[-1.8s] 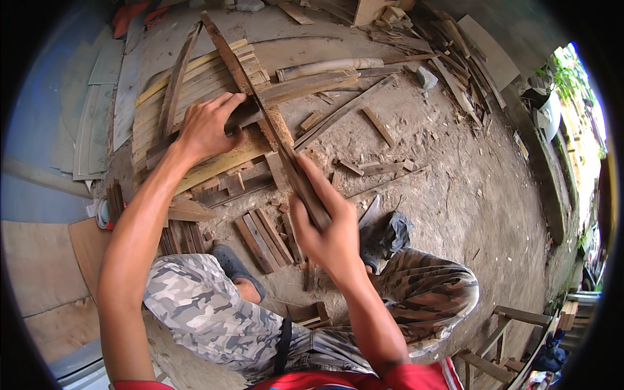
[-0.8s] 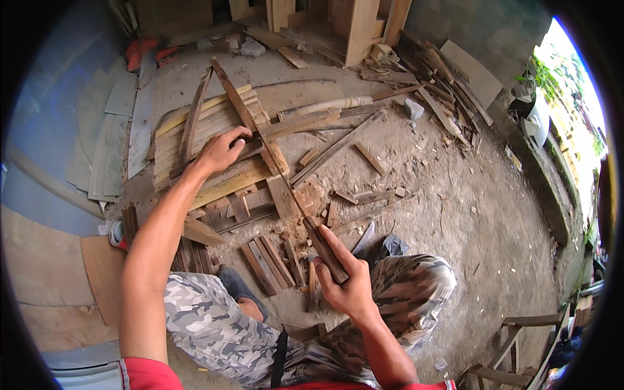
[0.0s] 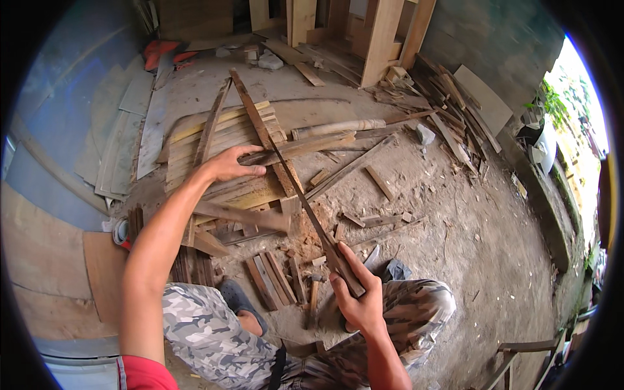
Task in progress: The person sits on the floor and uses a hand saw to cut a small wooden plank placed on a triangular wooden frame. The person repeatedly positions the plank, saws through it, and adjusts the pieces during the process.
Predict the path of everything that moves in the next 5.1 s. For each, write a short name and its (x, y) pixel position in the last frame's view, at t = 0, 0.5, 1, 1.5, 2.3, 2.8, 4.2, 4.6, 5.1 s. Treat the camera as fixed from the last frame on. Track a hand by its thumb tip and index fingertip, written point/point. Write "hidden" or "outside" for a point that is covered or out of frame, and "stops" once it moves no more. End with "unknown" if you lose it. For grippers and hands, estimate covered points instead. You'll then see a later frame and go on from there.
hand saw with wooden handle: (318, 226) (312, 228) (323, 223) (298, 229) (294, 245) (297, 258) (267, 187) (292, 247) (296, 249)
long weathered wooden plank: (271, 155) (263, 160) (250, 168) (254, 169) (260, 167) (259, 167) stops
short wooden slat: (242, 215) (280, 296) stops
left hand: (261, 173)/(259, 150) (268, 159)/(258, 159) (270, 180)/(235, 180) (259, 162)/(243, 184) (255, 163)/(238, 178) (254, 162)/(239, 177) (243, 166)/(240, 163) (248, 160)/(242, 180) (252, 158)/(247, 179)
right hand: (335, 276)/(343, 243) (329, 289)/(342, 259) (334, 292)/(350, 264) (318, 297)/(330, 266) (297, 285)/(304, 251) (307, 298)/(310, 259) (275, 218)/(278, 183) (304, 296)/(307, 256) (317, 311)/(321, 270)

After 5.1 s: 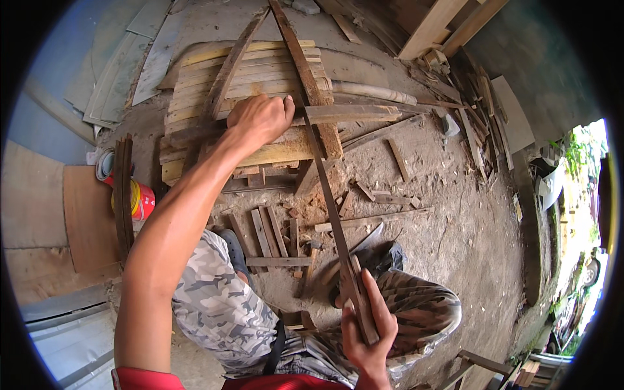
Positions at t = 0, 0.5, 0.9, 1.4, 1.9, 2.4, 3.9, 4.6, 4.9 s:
hand saw with wooden handle: (338, 232) (328, 218) (311, 147) (332, 204) (328, 234) (313, 133) (321, 148) (337, 205) (346, 217)
long weathered wooden plank: (288, 116) (290, 115) (282, 112) (291, 110) (286, 115) (285, 113) (290, 112) (281, 106) (283, 102)
left hand: (289, 103)/(276, 126) (288, 103)/(274, 124) (271, 104)/(264, 115) (287, 102)/(274, 117) (286, 100)/(271, 128) (278, 106)/(271, 115) (273, 103)/(266, 118) (286, 92)/(268, 119) (286, 87)/(264, 111)
right hand: (349, 305)/(366, 263) (331, 280)/(346, 244) (316, 197)/(332, 151) (331, 254)/(348, 212) (333, 300)/(349, 259) (316, 169)/(330, 125) (315, 187)/(329, 143) (349, 287)/(367, 244) (348, 292)/(373, 246)

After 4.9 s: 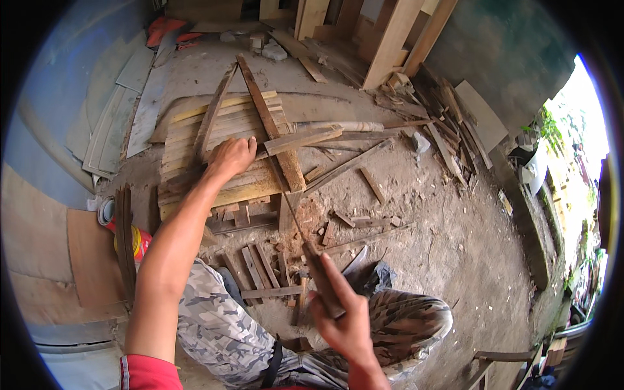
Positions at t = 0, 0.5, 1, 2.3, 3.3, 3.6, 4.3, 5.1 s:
hand saw with wooden handle: (302, 234) (319, 263) (317, 255) (286, 190) (298, 243) (291, 245) (289, 245) (291, 222)
long weathered wooden plank: (255, 151) (260, 156) (254, 156) (257, 163) stops
left hand: (256, 138)/(241, 160) (266, 139)/(240, 166) (263, 177)/(244, 149) (252, 164)/(247, 171) (254, 175)/(239, 170) (251, 175)/(237, 171) (250, 174)/(240, 175) (252, 171)/(239, 167)
right hand: (315, 296)/(328, 254) (324, 355)/(347, 319) (325, 332)/(345, 297) (294, 221)/(299, 187) (315, 317)/(325, 277) (302, 307)/(310, 272) (299, 300)/(307, 262) (291, 254)/(301, 212)

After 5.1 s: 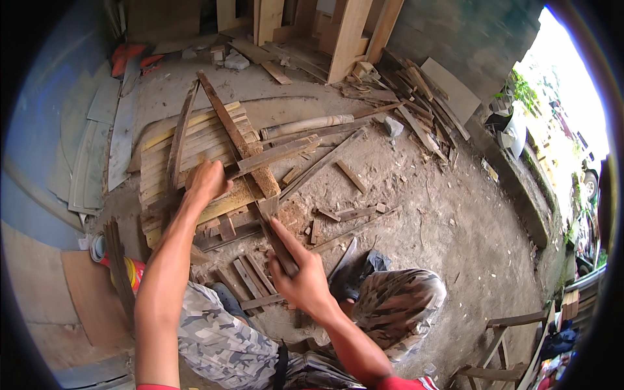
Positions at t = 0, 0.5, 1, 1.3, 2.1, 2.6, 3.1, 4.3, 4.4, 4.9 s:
hand saw with wooden handle: (268, 227) (263, 213) (276, 236) (247, 179) (279, 219) (271, 191) (295, 214) (254, 195) (258, 197) (289, 258)
left hand: (227, 184)/(214, 182) (227, 182)/(218, 180) (234, 188)/(219, 184) (228, 178)/(219, 179) (232, 187)/(219, 186) (233, 193)/(222, 189) (250, 169)/(228, 189) (224, 182)/(220, 189) (220, 183)/(220, 188) (224, 191)/(217, 193)
right hand: (273, 258)/(276, 216) (269, 244)/(270, 203) (293, 284)/(296, 246) (253, 200)/(255, 168) (301, 268)/(300, 228) (284, 239)/(290, 201) (313, 282)/(322, 246) (273, 231)/(273, 196) (268, 225)/(268, 192) (320, 321)/(322, 289)

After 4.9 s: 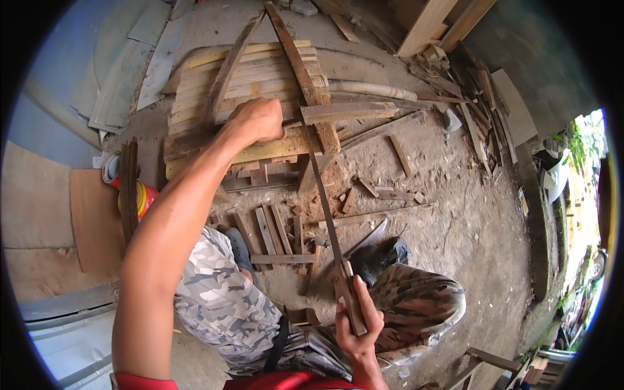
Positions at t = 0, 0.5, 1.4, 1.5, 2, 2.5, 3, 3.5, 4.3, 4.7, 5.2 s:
hand saw with wooden handle: (331, 229) (344, 228) (333, 229) (332, 226) (313, 142) (332, 237) (311, 123) (328, 242) (324, 229) (330, 227) (312, 141)
left hand: (270, 130)/(262, 131) (269, 130)/(266, 130) (282, 137)/(263, 135) (283, 136)/(264, 134) (268, 118)/(268, 125) (279, 132)/(259, 129) (274, 118)/(271, 125) (272, 128)/(260, 128) (266, 126)/(264, 128) (274, 131)/(262, 126) (271, 115)/(264, 118)
right hand: (344, 308)/(360, 276) (350, 315)/(370, 277) (347, 316)/(363, 282) (346, 306)/(361, 271) (314, 174)/(327, 134) (342, 316)/(357, 282) (311, 146)/(321, 113) (339, 318)/(352, 284) (331, 283)/(344, 248) (337, 290)/(351, 252) (315, 179)/(327, 141)

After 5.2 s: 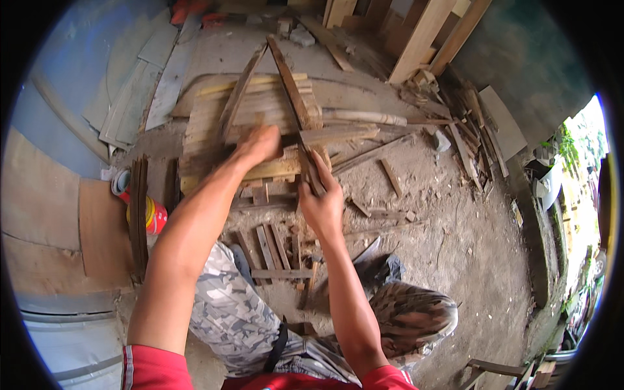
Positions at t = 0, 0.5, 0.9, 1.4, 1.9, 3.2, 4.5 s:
hand saw with wooden handle: (307, 164) (328, 247) (342, 239) (329, 234) (325, 241) (311, 162) (320, 217)
left hand: (273, 142)/(266, 144) (281, 160)/(264, 153) (304, 137)/(268, 150) (282, 160)/(265, 150) (281, 161)/(263, 159) (274, 136)/(271, 143) (262, 144)/(261, 146)
right hand: (309, 195)/(319, 164) (346, 328)/(356, 302) (349, 322)/(364, 297) (345, 309)/(356, 279) (338, 312)/(351, 280) (311, 182)/(320, 150) (324, 244)/(332, 207)

